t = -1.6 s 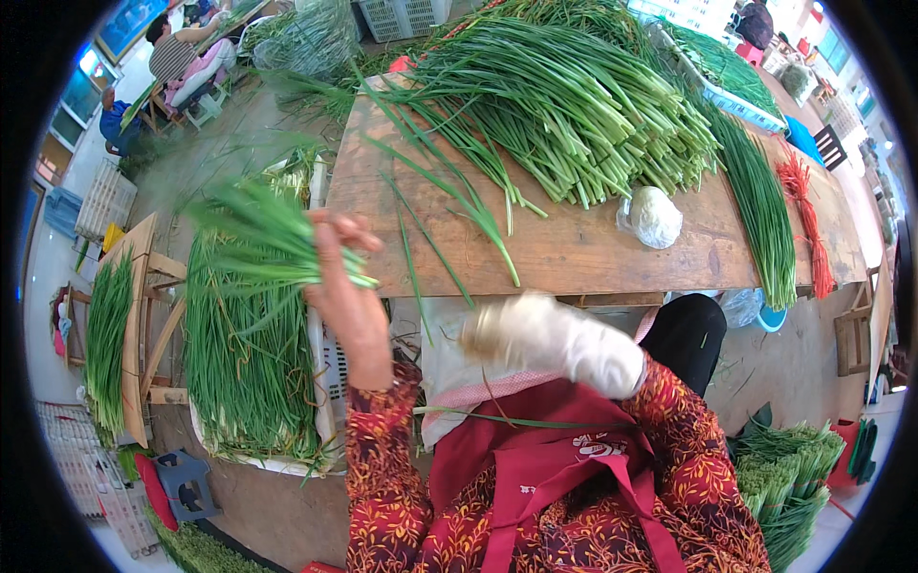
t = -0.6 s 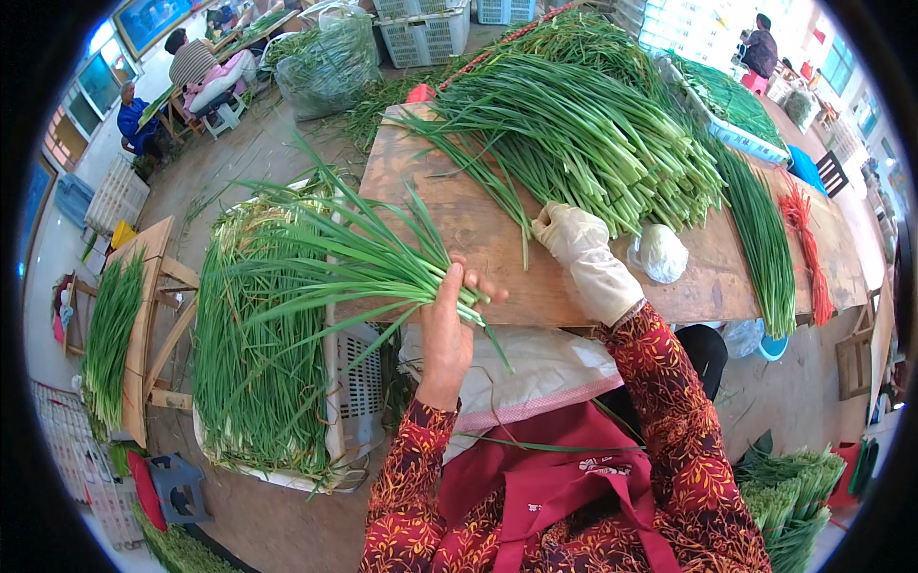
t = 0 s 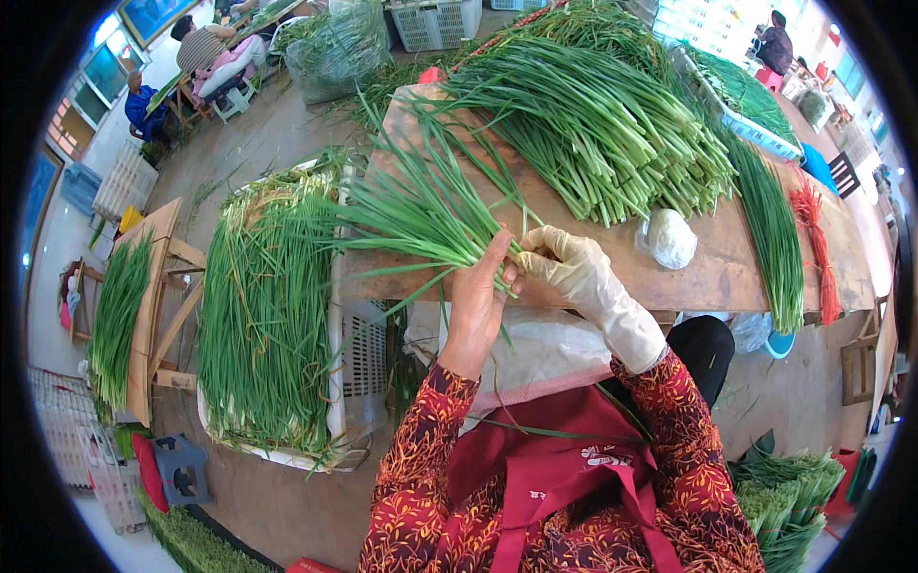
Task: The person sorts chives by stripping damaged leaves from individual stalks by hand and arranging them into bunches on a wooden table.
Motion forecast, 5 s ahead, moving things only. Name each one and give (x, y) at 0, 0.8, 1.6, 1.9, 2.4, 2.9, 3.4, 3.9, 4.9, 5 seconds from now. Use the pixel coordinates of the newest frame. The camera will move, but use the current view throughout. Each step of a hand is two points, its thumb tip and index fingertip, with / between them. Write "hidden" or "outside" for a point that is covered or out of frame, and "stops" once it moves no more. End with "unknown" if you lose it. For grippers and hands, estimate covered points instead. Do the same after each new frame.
bunch of green chives: (438, 222) (383, 246) (443, 256) (450, 256) (462, 266) (456, 267) (443, 273) stops
left hand: (503, 233)/(504, 229) (432, 239)/(443, 231) (512, 272)/(523, 254) (529, 267)/(532, 249) (563, 287)/(564, 271) (553, 296)/(562, 284) (532, 299)/(538, 282) (540, 295)/(539, 284) (543, 298)/(539, 289) (534, 295)/(540, 286)
right hand: (526, 254)/(519, 251) (546, 219)/(561, 219) (527, 291)/(533, 279) (590, 260)/(564, 241) (564, 259)/(562, 237) (544, 278)/(542, 261) (567, 273)/(562, 283) (535, 276)/(542, 269) stops

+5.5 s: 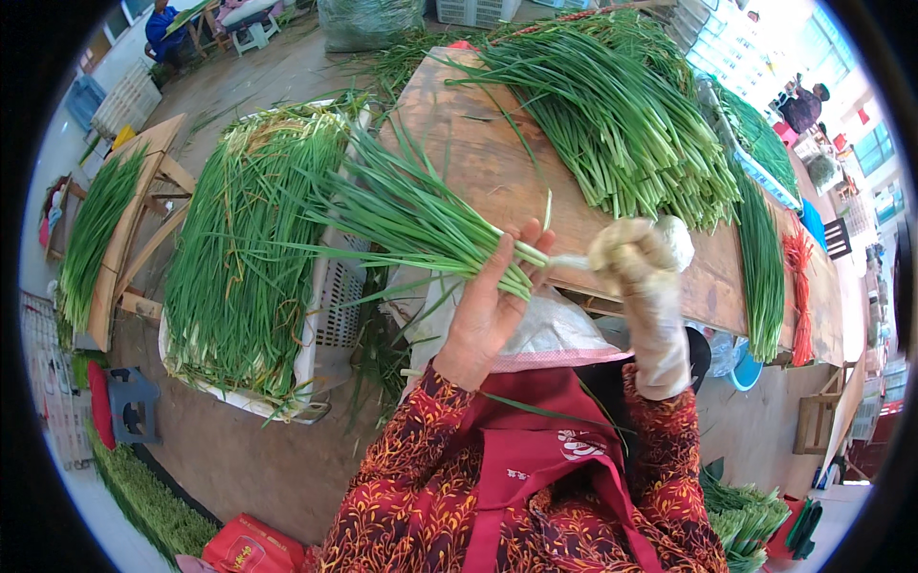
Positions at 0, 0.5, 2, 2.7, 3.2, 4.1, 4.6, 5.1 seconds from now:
bunch of green chives: (430, 226) (431, 235) (759, 246) (755, 283) (759, 273) hidden hidden hidden
small white plastic bag: (676, 242) (676, 242) (676, 242) (676, 242) (676, 242) (676, 242) (649, 233) (721, 263)
left hand: (506, 238)/(518, 231) (528, 237)/(539, 221) (792, 250)/(794, 226) (757, 307)/(762, 307) (759, 317)/(773, 309) (428, 150)/(428, 133) (396, 239)/(390, 194) (590, 166)/(572, 139)
right hand: (628, 238)/(620, 238) (591, 187)/(547, 167) (741, 361)/(721, 381) (742, 337)/(726, 353) (757, 342)/(766, 329) (561, 276)/(559, 260) (640, 247)/(673, 221) (716, 232)/(743, 203)

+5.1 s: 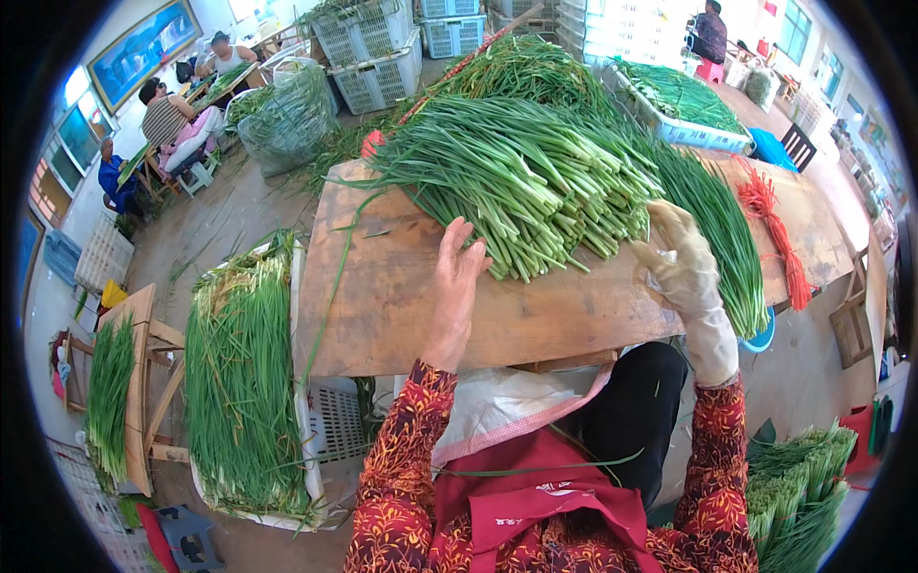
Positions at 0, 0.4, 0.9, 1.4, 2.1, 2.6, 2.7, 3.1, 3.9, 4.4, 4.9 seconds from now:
bunch of green chives: hidden hidden (369, 284) (389, 308) (395, 324) (394, 329) (391, 327) (375, 332) (379, 316) (392, 326) (289, 336)
loose handful of chives: hidden (446, 169) (418, 272) (384, 298) stops
left hand: (480, 245)/(462, 220) (473, 204)/(472, 201) (364, 304)/(394, 292) (412, 353)/(431, 337) (408, 375)/(433, 350) (419, 363)/(436, 354) (419, 362)/(434, 353) (410, 367)/(412, 360) (428, 385)/(426, 363) (411, 382)/(428, 367) (323, 338)/(338, 334)
right hand: (635, 248)/(655, 200) (493, 230)/(503, 209) (506, 303)/(493, 281) (417, 327)/(424, 318) (427, 319)/(431, 321) (440, 356)/(436, 343) (450, 381)/(448, 370) (456, 397)/(460, 385) (393, 371)/(406, 353) (426, 394)/(419, 381) (475, 358)/(480, 330)

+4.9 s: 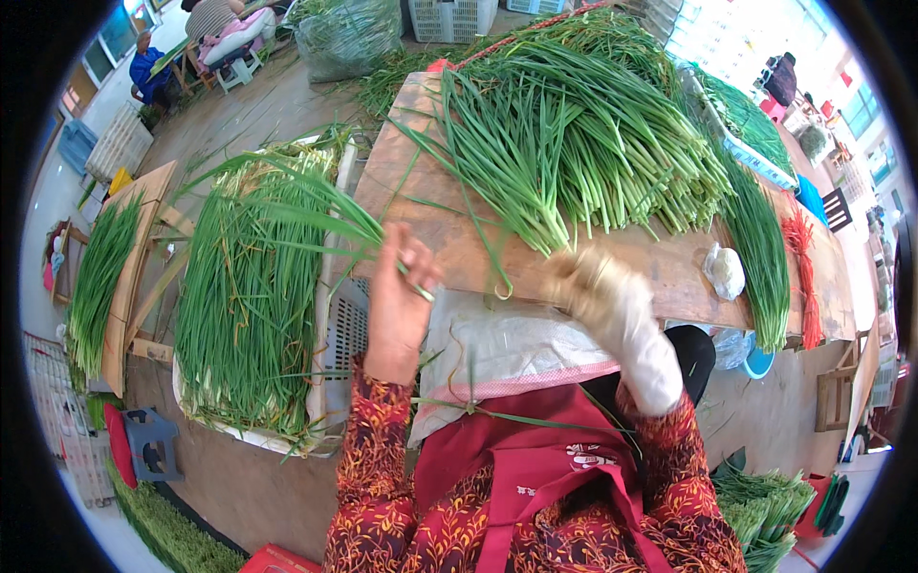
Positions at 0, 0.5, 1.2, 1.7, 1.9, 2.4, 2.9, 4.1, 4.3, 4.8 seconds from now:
bunch of green chives: (344, 222) (477, 210) (419, 239) (434, 244) (435, 246) (437, 254) (146, 216) (398, 228) (429, 225) (400, 227)
left hand: (387, 233)/(403, 233) (517, 240)/(523, 242) (446, 253)/(464, 250) (481, 265)/(481, 250) (482, 272)/(483, 252) (486, 288)/(486, 263) (197, 176)/(209, 157) (452, 236)/(470, 237) (493, 246)/(504, 242) (463, 246)/(472, 245)
right hand: (549, 291)/(558, 264) (523, 291)/(534, 281) (545, 267)/(535, 270) (490, 291)/(499, 288) (502, 277)/(494, 280) (505, 281)/(509, 280) (435, 411)/(437, 406) (531, 254)/(557, 241) (538, 259)/(555, 257) (540, 244)/(541, 239)

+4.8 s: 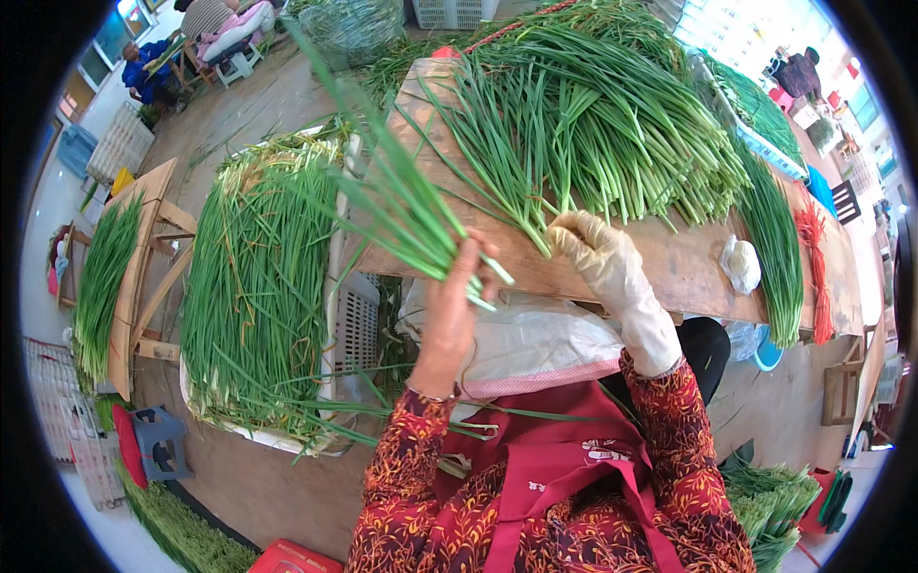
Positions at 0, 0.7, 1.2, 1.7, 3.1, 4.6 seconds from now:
bunch of green chives: (409, 222) (446, 231) (317, 223) (415, 242) (441, 234) (436, 256)
left hand: (476, 241)/(484, 239) (503, 252)/(511, 255) (357, 210)/(368, 206) (481, 251)/(488, 245) (510, 272)/(513, 268) (504, 289)/(507, 280)
right hand: (554, 237)/(555, 231) (521, 270)/(529, 266) (501, 348)/(490, 333) (545, 231)/(561, 228) (525, 277)/(524, 283) (525, 285)/(522, 290)

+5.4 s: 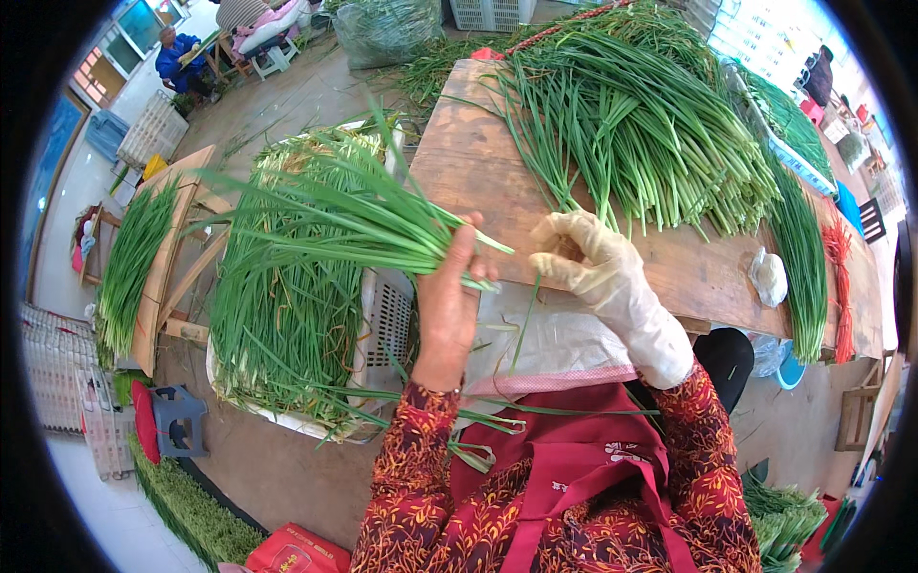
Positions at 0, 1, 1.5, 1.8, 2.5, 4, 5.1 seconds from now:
bunch of green chives: (380, 229) (327, 214) (462, 217) (495, 211) (446, 229) (461, 198) (408, 194)
left hand: (466, 228)/(462, 218) (388, 192)/(396, 186) (529, 233)/(536, 226) (549, 232)/(554, 227) (516, 242)/(516, 226) (524, 215)/(525, 206) (482, 207)/(481, 210)
right hand: (540, 258)/(543, 234) (555, 312)/(565, 299) (600, 212)/(594, 217) (573, 267)/(565, 268) (519, 229)/(519, 224) (573, 265)/(573, 260) (579, 269)/(585, 257)

